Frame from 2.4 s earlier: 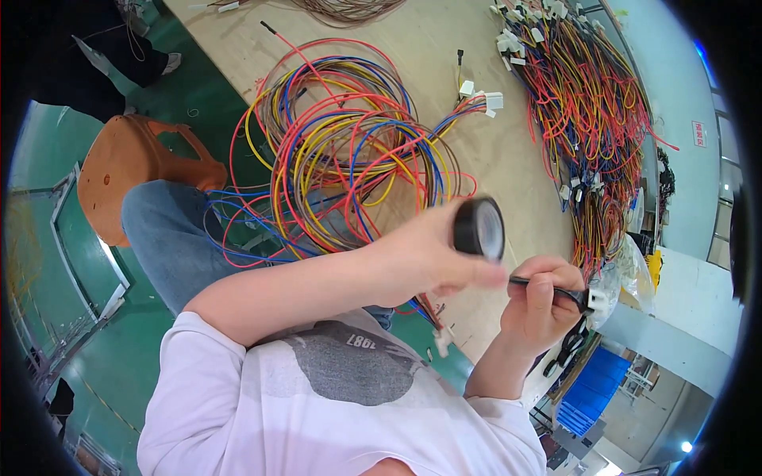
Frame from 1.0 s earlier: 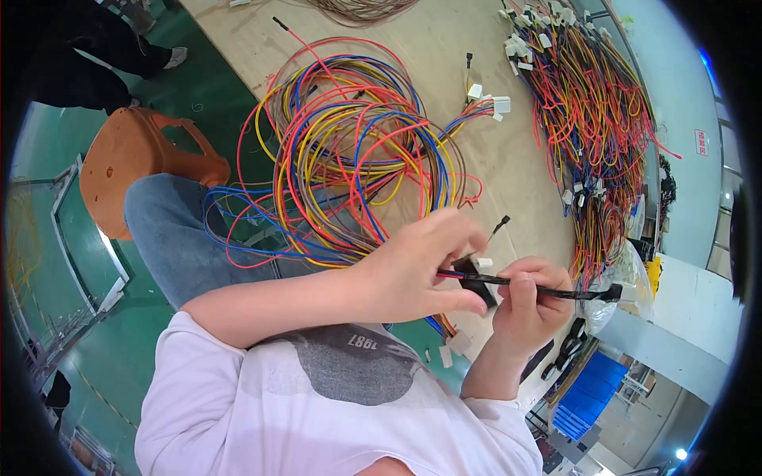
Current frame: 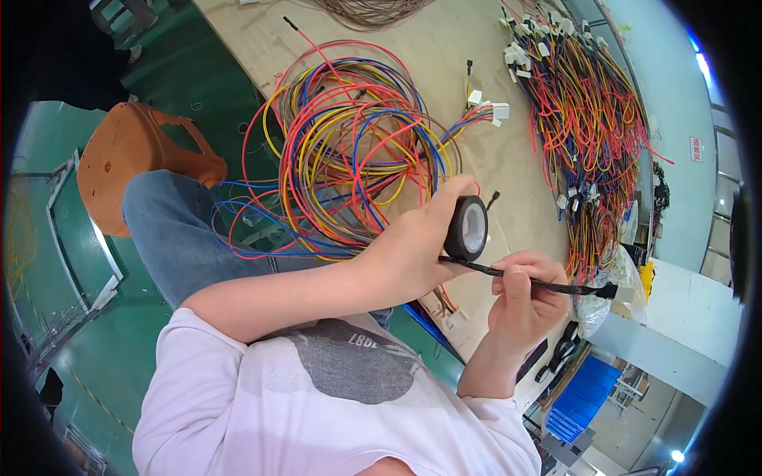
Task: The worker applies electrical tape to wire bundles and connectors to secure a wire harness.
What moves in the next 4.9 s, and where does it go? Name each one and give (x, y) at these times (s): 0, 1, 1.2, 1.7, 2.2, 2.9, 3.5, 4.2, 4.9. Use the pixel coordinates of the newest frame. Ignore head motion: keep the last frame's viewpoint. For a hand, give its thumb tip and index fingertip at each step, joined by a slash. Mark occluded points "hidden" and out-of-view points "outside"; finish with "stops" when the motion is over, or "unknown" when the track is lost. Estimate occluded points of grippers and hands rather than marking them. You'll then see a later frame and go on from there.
black electrical tape roll: (467, 228) (439, 219) (419, 239) (442, 260) (480, 262) (516, 263) stops
coiled multicolored wire harness: (361, 178) (375, 180) (382, 175) (362, 177) (379, 175) (384, 184) (362, 178) (375, 184) (369, 185)
left hand: (470, 272)/(469, 211) (465, 254)/(463, 204) (451, 276)/(445, 213) (445, 239)/(443, 236) (424, 246)/(427, 240) (438, 238)/(455, 229) (390, 262)/(397, 235) (376, 258)/(396, 239) (379, 262)/(395, 237)
right hand: (515, 265)/(522, 269) (526, 234)/(523, 236) (525, 219)/(519, 225) (442, 263)/(457, 241) (445, 269)/(444, 261) (510, 269)/(528, 250) (433, 259)/(440, 251) (412, 277)/(421, 265) (465, 276)/(470, 261)

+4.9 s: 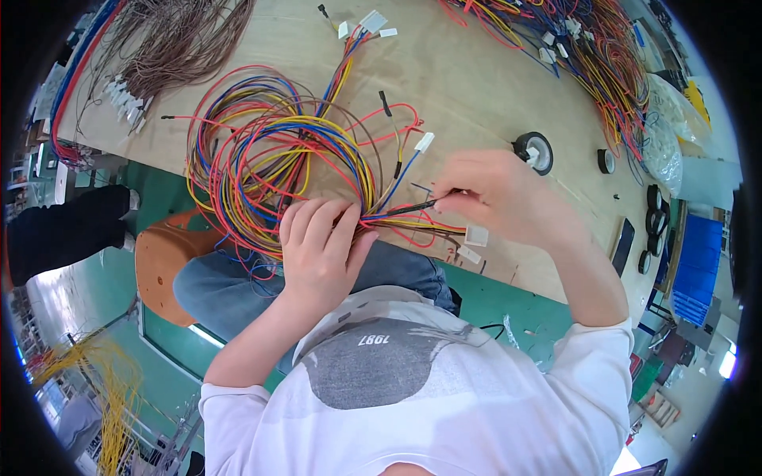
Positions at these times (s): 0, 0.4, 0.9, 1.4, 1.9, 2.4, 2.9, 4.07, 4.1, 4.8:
coiled multicolored wire harness: (295, 184) (304, 188) (301, 183) (290, 193) (333, 139) hidden hidden hidden hidden hidden
coiled multicolored wire harness: (250, 125) (250, 125) (250, 125) (250, 125) (250, 125) (250, 125) (267, 143) (286, 163) (288, 162) (292, 158)
left hand: (366, 237)/(357, 209) (371, 236)/(367, 215) (376, 233)/(374, 220) (368, 238)/(364, 226) (408, 196)/(379, 170) (440, 224)/(449, 190) (359, 146)/(353, 132) (430, 228)/(442, 194) (436, 225)/(449, 191) (448, 193)/(460, 173)
right hand: (451, 208)/(446, 189) (435, 195)/(436, 186) (410, 226)/(412, 216) (384, 229)/(386, 221) (442, 288)/(431, 270) unknown

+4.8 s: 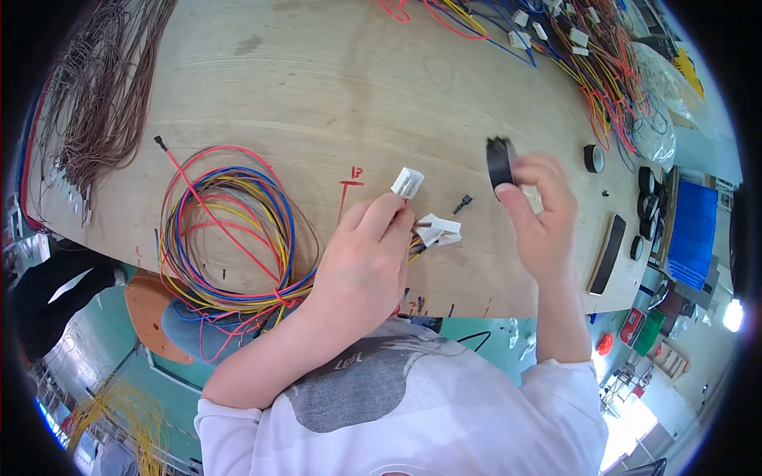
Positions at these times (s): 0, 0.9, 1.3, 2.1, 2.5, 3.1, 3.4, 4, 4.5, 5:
black electrical tape roll: (501, 168) (427, 226) (433, 223) (449, 224) (450, 223) (453, 214) (451, 212) (430, 209) (373, 196) (364, 143)
coiled multicolored wire harness: (229, 236) (229, 236) (234, 232) (246, 225) (247, 229) (243, 227) (236, 232) (213, 252) (204, 283) (193, 296)
left hand: (402, 240)/(415, 215) (400, 221)/(397, 211) (392, 215)/(390, 212) (379, 199)/(372, 200) (376, 194)/(369, 193) (380, 190)/(370, 189) (379, 184)/(370, 185) (386, 201)/(377, 208) (370, 205)/(422, 224) (368, 211)/(381, 158)
right hand: (498, 194)/(508, 174) (429, 260)/(439, 235) (440, 222)/(446, 212) (425, 196)/(434, 214) (431, 195)/(437, 212) (430, 184)/(439, 204) (432, 183)/(438, 198) (424, 179)/(410, 156) (403, 217)/(398, 201) (428, 226)/(424, 205)

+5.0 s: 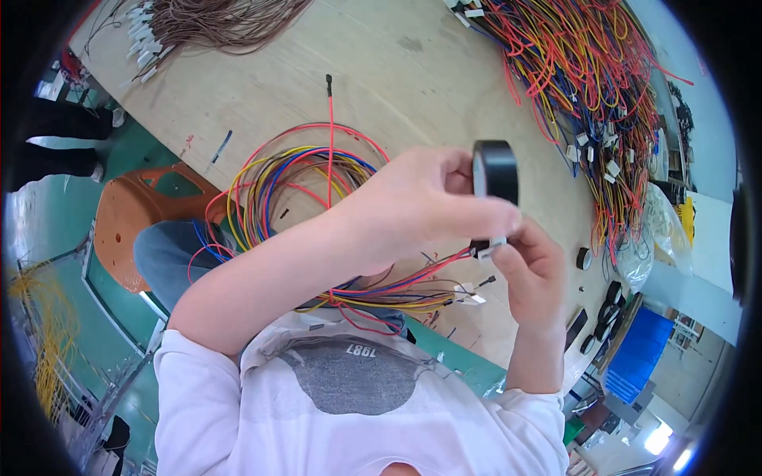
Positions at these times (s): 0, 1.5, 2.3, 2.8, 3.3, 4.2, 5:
black electrical tape roll: (495, 176) (472, 301) (464, 258) (450, 221) (470, 212) (463, 336) (455, 256)
coiled multicolored wire harness: (304, 212) (350, 218) (335, 216) (315, 212) (308, 218) (309, 217) (301, 218)
left hand: (507, 219)/(499, 191) (467, 298)/(477, 262) (467, 253)/(452, 231) (467, 262)/(445, 199) (490, 234)/(483, 217) (487, 304)/(478, 275) (465, 293)/(479, 255)
right hand: (495, 252)/(495, 237) (494, 216)/(480, 218) (499, 223)/(485, 221) (502, 230)/(493, 223) (467, 306)/(498, 276) (490, 295)/(505, 266) (476, 337)/(507, 301)

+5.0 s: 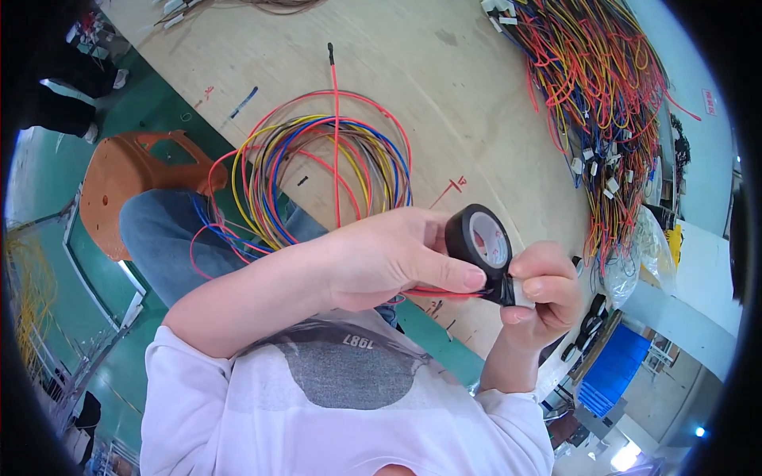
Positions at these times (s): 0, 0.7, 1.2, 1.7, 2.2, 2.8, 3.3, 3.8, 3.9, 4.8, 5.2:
black electrical tape roll: (479, 240) (470, 258) (489, 296) (472, 239) (475, 226) (479, 212) (441, 203) (464, 193) (445, 166) (488, 244) (485, 204)
coiled multicolored wire harness: (323, 184) (326, 191) (337, 186) (293, 162) (299, 168) (306, 170) (318, 174) (315, 178) (321, 180) (315, 163) (311, 155)
left hand: (491, 276)/(498, 243) (483, 300)/(495, 201) (454, 283)/(479, 262) (460, 300)/(481, 272) (459, 307)/(485, 262) (462, 269)/(456, 187) (454, 263)/(461, 177) (491, 243)/(474, 195) (479, 206)/(467, 193) (441, 279)/(422, 237) (477, 277)/(487, 213)
right hand: (494, 322)/(526, 288) (481, 310)/(514, 273) (491, 317)/(525, 286) (484, 317)/(519, 295) (477, 308)/(518, 282) (523, 231)/(509, 223) (526, 220)/(512, 229) (528, 228)/(514, 234) (532, 230)/(517, 239) (524, 247)/(551, 243) (513, 236)/(536, 229)

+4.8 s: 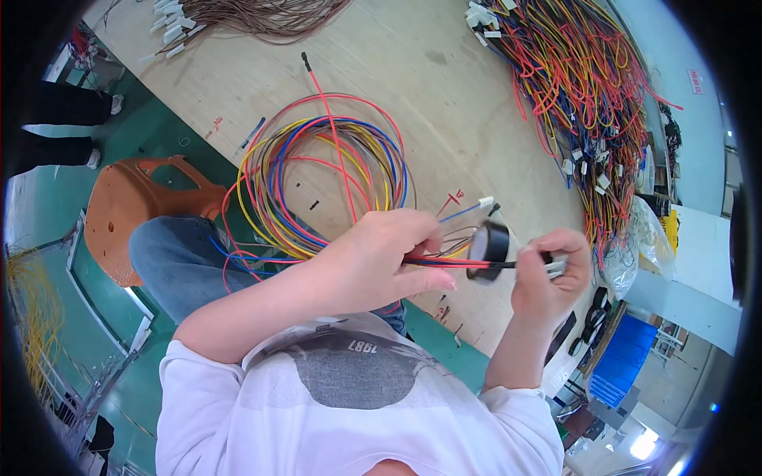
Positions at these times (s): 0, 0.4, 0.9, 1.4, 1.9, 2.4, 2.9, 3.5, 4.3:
black electrical tape roll: (487, 251) (482, 214) (474, 243) (462, 245) (419, 189) (454, 232) (440, 218) (472, 232) (463, 231)
coiled multicolored wire harness: (324, 188) (319, 180) (325, 185) (336, 174) (333, 189) (319, 166) (314, 168) (327, 182) (321, 195)
left hand: (446, 286)/(426, 250) (479, 282)/(484, 221) (478, 289)/(486, 216) (466, 289)/(476, 218) (448, 241)/(454, 194) (455, 237)/(449, 227) (435, 236)/(438, 161) (432, 254)/(444, 221) (446, 289)/(445, 193)
right hand: (520, 251)/(544, 245) (509, 242)/(529, 233) (531, 239)/(542, 224) (555, 232)/(568, 219) (538, 242)/(554, 232) (491, 236)/(506, 192) (448, 218)/(455, 217) (493, 215)/(498, 226) (509, 212)/(504, 230)

